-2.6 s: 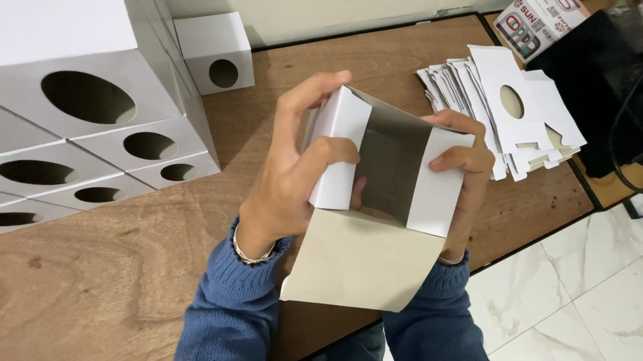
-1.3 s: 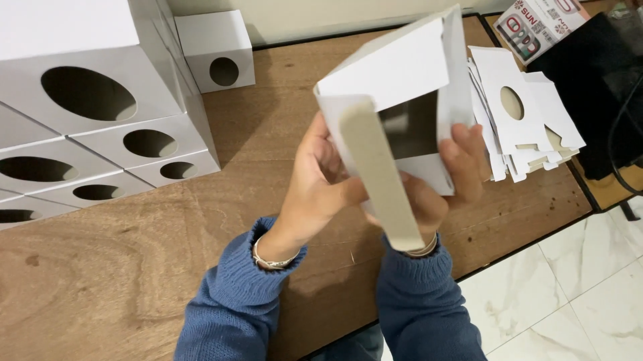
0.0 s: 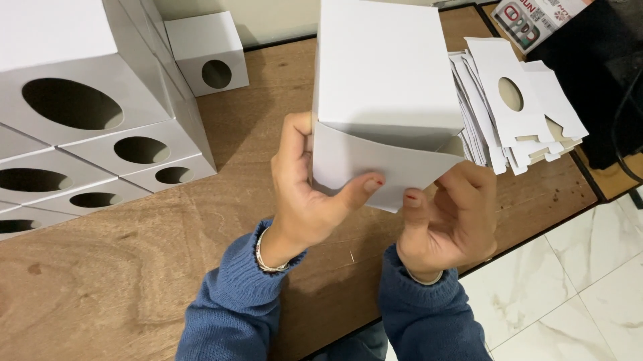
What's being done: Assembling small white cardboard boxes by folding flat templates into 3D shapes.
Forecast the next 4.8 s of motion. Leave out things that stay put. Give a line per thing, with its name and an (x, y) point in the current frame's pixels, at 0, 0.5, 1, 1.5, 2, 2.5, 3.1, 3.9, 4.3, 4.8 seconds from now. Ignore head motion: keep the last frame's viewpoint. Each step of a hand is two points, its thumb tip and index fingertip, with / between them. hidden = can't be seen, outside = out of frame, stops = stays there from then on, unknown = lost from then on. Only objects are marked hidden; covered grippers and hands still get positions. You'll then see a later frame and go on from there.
white cardboard box with round window: (385, 105) (372, 101) (338, 91) (288, 95) (280, 89) (360, 119) (382, 147) (360, 139) (360, 146) (278, 86)
left hand: (375, 177)/(331, 133) (364, 164)/(323, 131) (317, 147)/(287, 131) (295, 146)/(254, 99) (363, 214)/(253, 73) (375, 205)/(328, 89) (372, 187)/(342, 80) (360, 155)/(347, 69) (383, 165)/(382, 87) (284, 97)/(243, 49)
right hand: (415, 187)/(433, 166) (411, 175)/(428, 164) (378, 180)/(404, 145) (354, 198)/(381, 174) (351, 205)/(374, 174) (374, 222)/(487, 111) (377, 200)/(462, 116) (354, 193)/(424, 111) (358, 209)/(416, 107) (340, 140)/(354, 84)

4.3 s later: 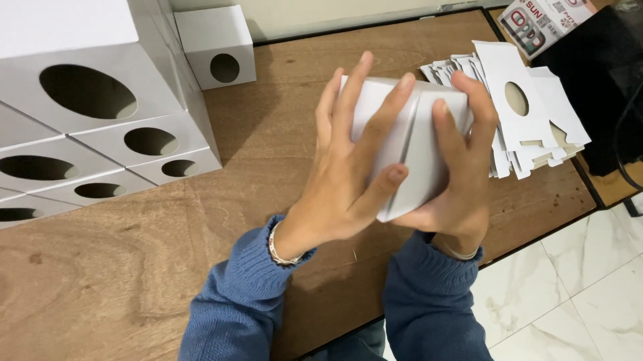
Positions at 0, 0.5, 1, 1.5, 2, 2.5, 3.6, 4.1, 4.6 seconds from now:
white cardboard box with round window: (407, 140) (321, 81) (228, 80) (223, 77) (232, 87) stops
flat white box template with round window: (526, 102) (526, 102) (526, 102) (526, 102) (526, 102) (426, 21) (396, 114) (406, 134) (398, 142)
left hand: (405, 163)/(407, 85) (305, 92)/(264, 42) (292, 98)/(275, 75) (294, 97)/(275, 85) (338, 77)/(327, 57) (371, 77)/(380, 85) (343, 153)/(340, 88) (331, 144)/(330, 144) (298, 107)/(313, 144)
right hand: (373, 206)/(442, 106) (353, 138)/(369, 82) (271, 95)/(279, 66) (248, 112)/(259, 75) (357, 68)/(369, 38) (394, 50)/(406, 25) (413, 123)/(555, 70) (472, 137)/(496, 109) (479, 140)/(482, 124)

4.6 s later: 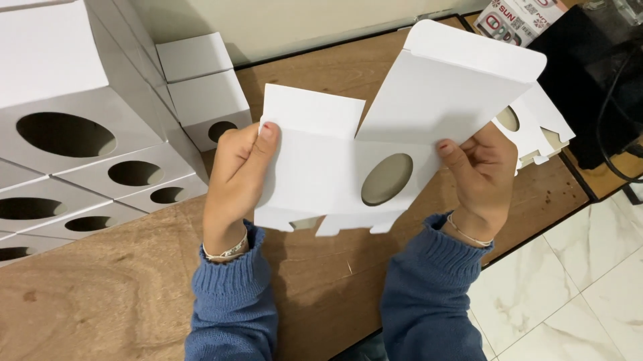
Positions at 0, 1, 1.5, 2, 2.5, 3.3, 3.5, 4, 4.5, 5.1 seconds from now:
flat white box template with round window: (377, 150) (344, 220) (346, 240) (334, 241) (336, 243) (345, 224) (351, 213) (345, 184) (352, 174) (357, 169)
left hand: (262, 127)/(282, 161) (320, 160)/(327, 160) (338, 173)/(341, 166) (361, 188)/(362, 189) (366, 193)/(341, 194) (341, 186)/(318, 192) (338, 182)/(324, 192) (271, 149)/(268, 155) (324, 209)/(320, 208) (366, 179)/(374, 170)
right hand: (448, 144)/(450, 129) (398, 182)/(402, 152) (417, 165)/(408, 177) (369, 188)/(372, 184) (373, 192)/(383, 186) (429, 177)/(415, 170) (436, 167)/(430, 171) (406, 177)/(416, 103) (410, 143)/(402, 140) (444, 157)/(400, 128)

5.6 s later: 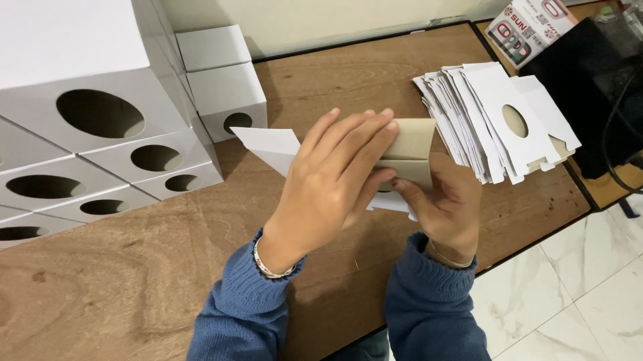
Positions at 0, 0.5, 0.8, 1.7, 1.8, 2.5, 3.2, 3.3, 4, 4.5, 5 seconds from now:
flat white box template with round window: (372, 165) (349, 176) (354, 183) (349, 191) (347, 190) (376, 180) (365, 168) (367, 169) (363, 167) (343, 154) (339, 161)
left hand: (391, 165)/(392, 129) (383, 165)/(375, 165) (393, 177)/(384, 178) (402, 183)/(386, 193) (402, 186)/(387, 190) (383, 189)/(381, 178) (339, 163)/(313, 140) (343, 163)/(317, 137) (345, 156)/(320, 136) (330, 138)/(285, 148) (337, 149)/(285, 153)
right hand: (397, 178)/(402, 158) (411, 161)/(444, 153) (424, 172)/(414, 164) (414, 176)/(414, 186) (407, 176)/(410, 184) (450, 160)/(450, 170) (458, 169)/(452, 170) (465, 172)/(456, 178) (435, 162)/(431, 162) (410, 154)/(408, 167) (389, 168)/(395, 181)

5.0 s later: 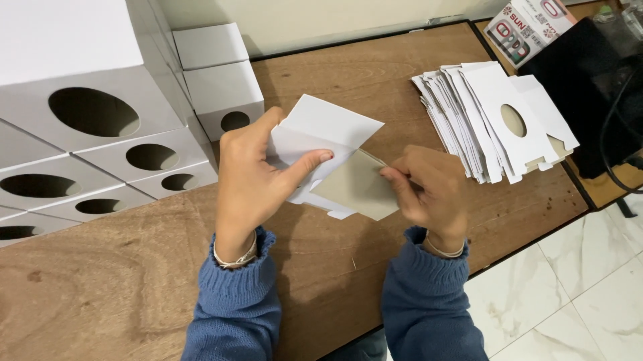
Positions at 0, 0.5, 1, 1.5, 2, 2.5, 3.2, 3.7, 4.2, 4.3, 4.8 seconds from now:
flat white box template with round window: (335, 160) (339, 170) (337, 171) (348, 175) (356, 178) (366, 183) (356, 200) (344, 189) (341, 196) (338, 195) (341, 205)
left hand: (333, 149)/(280, 152) (334, 157)/(291, 158) (339, 164)/(281, 164) (356, 170)/(302, 168) (359, 172)/(324, 163) (336, 155)/(361, 135) (299, 181)/(332, 205) (348, 162)/(341, 159) (350, 167)/(347, 171) (344, 160)/(341, 169) (339, 154)/(340, 177)
right hand: (385, 168)/(391, 181) (378, 177)/(385, 179) (372, 180)/(380, 187) (373, 179)/(379, 182) (382, 178)/(382, 182) (400, 170)/(397, 168) (386, 178)/(387, 174) (374, 171)/(382, 171) (362, 175)/(375, 189) (363, 179)/(376, 193) (360, 178)/(361, 193)

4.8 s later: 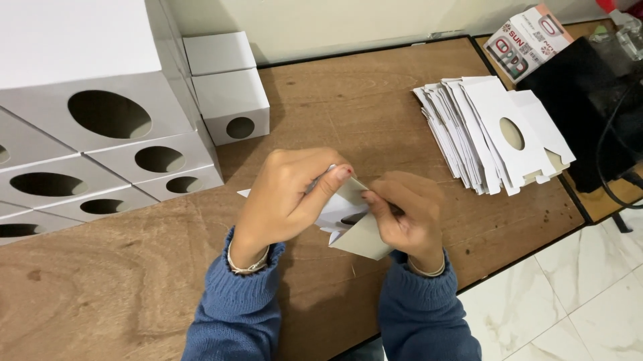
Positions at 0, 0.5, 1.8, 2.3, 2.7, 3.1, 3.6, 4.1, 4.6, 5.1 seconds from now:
flat white box template with round window: (347, 211) (354, 213) (355, 212) (351, 197) (415, 134) (448, 120) (419, 126) (411, 124) (417, 125) (443, 148)
left hand: (347, 162)/(347, 184) (359, 170)/(359, 181) (354, 172)/(361, 184) (345, 153)/(355, 152) (324, 131)/(275, 77) (396, 185)/(324, 89) (363, 153)/(319, 88) (331, 141)/(306, 125) (325, 147)/(327, 148) (345, 159)/(314, 112)
right hand: (364, 185)/(366, 200) (373, 184)/(372, 192) (372, 190)/(378, 174) (382, 181)/(384, 190) (485, 168)/(477, 169) (496, 175)/(486, 172) (421, 161)/(432, 154) (420, 160)/(438, 151) (419, 166)/(438, 158) (436, 188)/(485, 186)

